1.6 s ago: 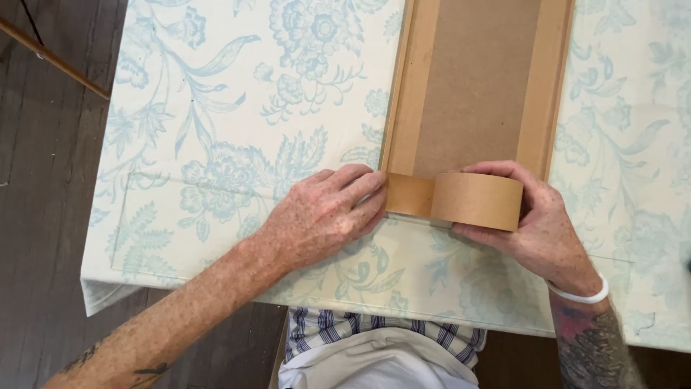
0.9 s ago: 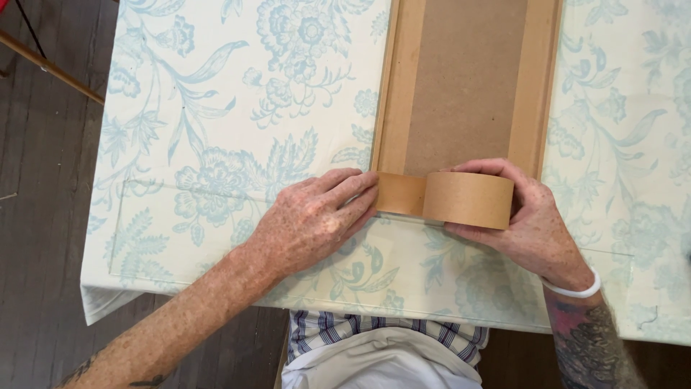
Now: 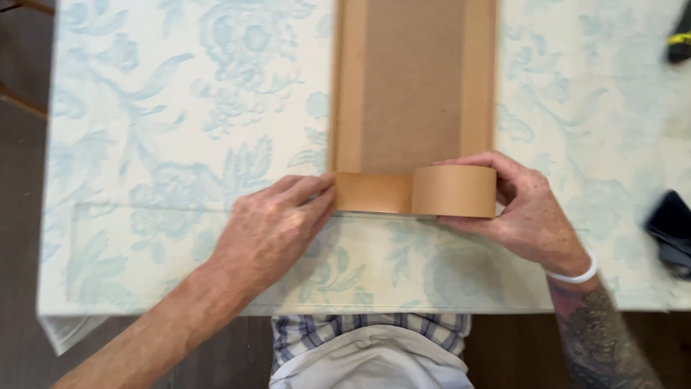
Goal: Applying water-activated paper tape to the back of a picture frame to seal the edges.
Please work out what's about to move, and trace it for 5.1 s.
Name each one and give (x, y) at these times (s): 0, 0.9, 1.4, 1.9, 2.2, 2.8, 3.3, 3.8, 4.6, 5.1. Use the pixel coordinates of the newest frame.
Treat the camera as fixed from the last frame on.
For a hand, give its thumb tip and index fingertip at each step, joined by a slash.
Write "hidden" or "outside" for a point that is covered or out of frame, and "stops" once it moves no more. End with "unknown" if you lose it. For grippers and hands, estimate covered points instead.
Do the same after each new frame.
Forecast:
roll of brown paper tape: (453, 191) (562, 200) (551, 200) (532, 200) (527, 200) (552, 205) (576, 208) (609, 193) (665, 204) (665, 204)
left hand: (330, 204)/(331, 192) (331, 206)/(332, 195) (332, 204)/(331, 197) (333, 207)/(332, 196) (332, 209)/(332, 195) (336, 186)/(323, 191) (469, 200)/(465, 184) (517, 277)/(506, 264) (679, 268)/(668, 247) (666, 221)/(646, 190)
right hand: (442, 228)/(449, 170) (541, 231)/(548, 176) (535, 229)/(540, 173) (528, 222)/(527, 177) (526, 220)/(524, 177) (526, 226)/(541, 163) (555, 220)/(593, 170) (595, 193)/(628, 152) outside (681, 224)/(677, 200)

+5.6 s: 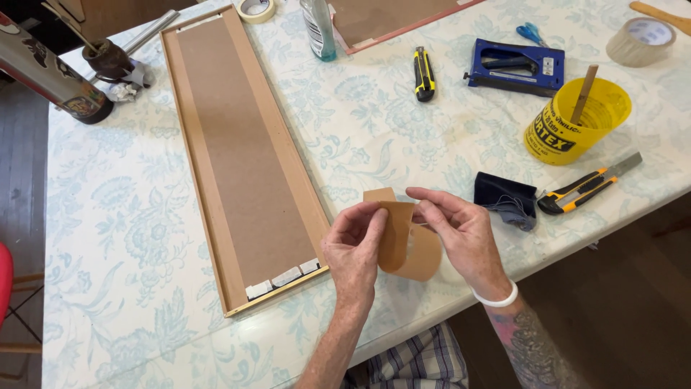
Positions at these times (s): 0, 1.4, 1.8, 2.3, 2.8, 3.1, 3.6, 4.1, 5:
left hand: (388, 211)/(379, 203) (402, 239)/(374, 219) (410, 239)/(382, 224) (412, 242)/(383, 230) (386, 237)/(373, 215) (375, 234)/(387, 225) (380, 235)/(381, 234) (396, 241)/(389, 242) (380, 263)/(383, 259)
right hand: (421, 203)/(409, 191) (448, 227)/(443, 220) (409, 234)/(403, 226) (411, 236)/(408, 232) (413, 233)/(412, 227) (409, 238)/(407, 236) (403, 239)/(403, 235) (419, 239)/(409, 240) (578, 210)/(573, 184)

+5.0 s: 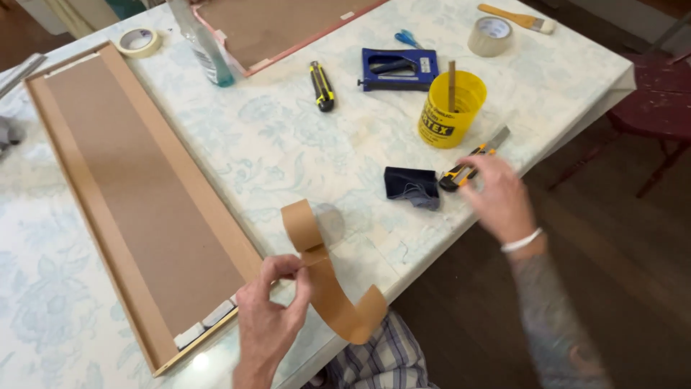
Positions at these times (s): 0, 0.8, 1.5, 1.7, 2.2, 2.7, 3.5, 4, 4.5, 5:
roll of brown paper tape: (301, 225) (301, 225) (301, 225) (301, 225) (301, 225) (301, 225) (301, 225) (297, 202) (286, 212) (285, 203)
strip of brown paper tape: hidden hidden hidden hidden (334, 291) (322, 291) (294, 210) (291, 223) (298, 255) (311, 337)
orange and black utility knife: (466, 168) (514, 167) (414, 184) (403, 188) (395, 192) (500, 170) (436, 164) (442, 161) stops
left hand: (303, 275)/(304, 270) (293, 244)/(306, 243) (297, 238)/(303, 230) (309, 237)/(312, 229) (328, 246)/(313, 229) (328, 255)/(317, 234) (292, 209)/(282, 175) (293, 221)/(283, 202) (301, 249)/(292, 231) (291, 300)/(300, 289)
right hand: (468, 184)/(459, 162) (511, 165)/(501, 153) (390, 196)/(399, 181) (373, 199)/(384, 183) (366, 200)/(375, 188) (504, 158)/(488, 155) (409, 166)/(397, 156) (310, 216)/(289, 192) (296, 214)/(282, 195) (276, 197)/(296, 187)

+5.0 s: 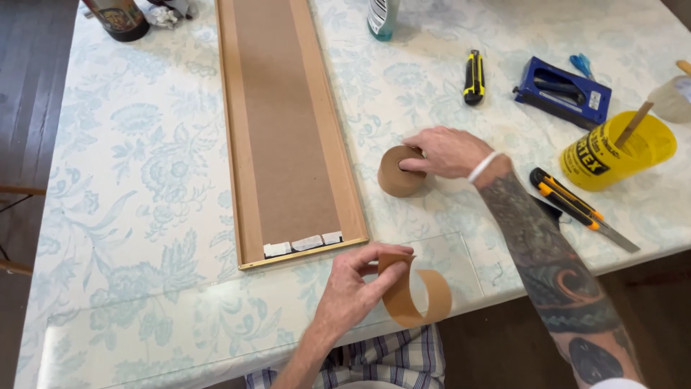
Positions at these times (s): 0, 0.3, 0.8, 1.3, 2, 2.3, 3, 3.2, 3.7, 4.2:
strip of brown paper tape: (408, 305) (376, 291) (397, 282) (409, 320) (398, 246) (431, 265) (440, 267) (414, 261) (400, 294) (365, 307)
left hand: (402, 263)/(413, 257) (392, 256)/(396, 251) (411, 262)/(372, 245) (400, 246)/(411, 241) (311, 274)/(305, 269) (425, 375)/(419, 324) (369, 222)/(367, 212) (343, 243)/(336, 235) (394, 293)/(401, 281) (339, 318)/(354, 317)
right hand: (401, 163)/(424, 162) (385, 184)/(391, 129) (417, 245)/(406, 221) (403, 277)/(411, 261) (487, 234)/(482, 224) (424, 238)/(433, 213) (502, 338)/(509, 323) (487, 290)/(481, 277) (619, 119)/(634, 125) (611, 132)/(626, 129)

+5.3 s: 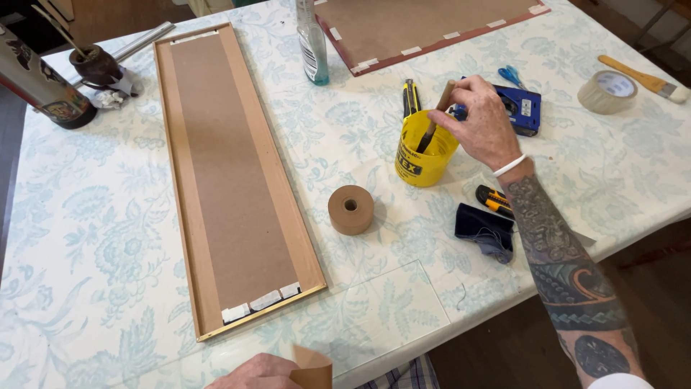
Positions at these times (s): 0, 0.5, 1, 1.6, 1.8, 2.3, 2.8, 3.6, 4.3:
strip of brown paper tape: (313, 370) (321, 351) (377, 94) (464, 65) (462, 64) (457, 62) (432, 164) outside (256, 377)
yellow plastic tub: (428, 149) (428, 149) (428, 149) (448, 154) (453, 159) (455, 149) (444, 160) stops
foam brush with wooden handle: (436, 117) (431, 125) (439, 118) (457, 117) (464, 125) (473, 118) (548, 129) (277, 362) (238, 382)
left hand: (286, 388)/outside (224, 320)/(243, 327) (390, 131)/(377, 79) (466, 178)/(425, 96) (465, 180)/(439, 100) (468, 174)/(426, 97) (390, 158)/(375, 132) (222, 386)/(216, 383) outside/(223, 386)
right hand: (431, 114)/(440, 111) (430, 119)/(435, 118) (431, 120)/(433, 116) (443, 119)/(452, 115) (449, 126)/(458, 121) (460, 123)/(469, 114) (572, 123)/(562, 123) (312, 340)/(305, 335) (267, 369)/(263, 361)

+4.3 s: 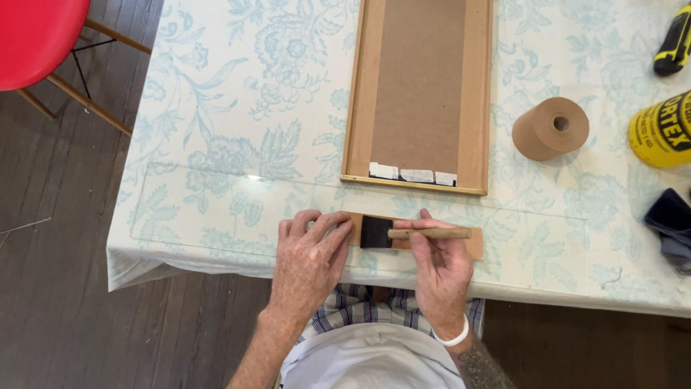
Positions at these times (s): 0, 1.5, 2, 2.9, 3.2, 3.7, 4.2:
foam brush with wooden handle: (415, 232) (573, 253) (483, 252) (592, 252) (554, 229) (464, 241) (575, 270)
left hand: (346, 234)/(350, 225) (351, 233)/(351, 226) (350, 232)/(351, 227) (351, 238)/(354, 227) (407, 268)/(413, 259) (365, 261)/(354, 247) (354, 253)/(352, 240)
right hand: (416, 234)/(413, 225) (563, 244)/(562, 239) (474, 253)/(469, 246) (592, 245)/(597, 240) (540, 224)/(534, 219) (453, 248)/(451, 236) (565, 261)/(562, 260)

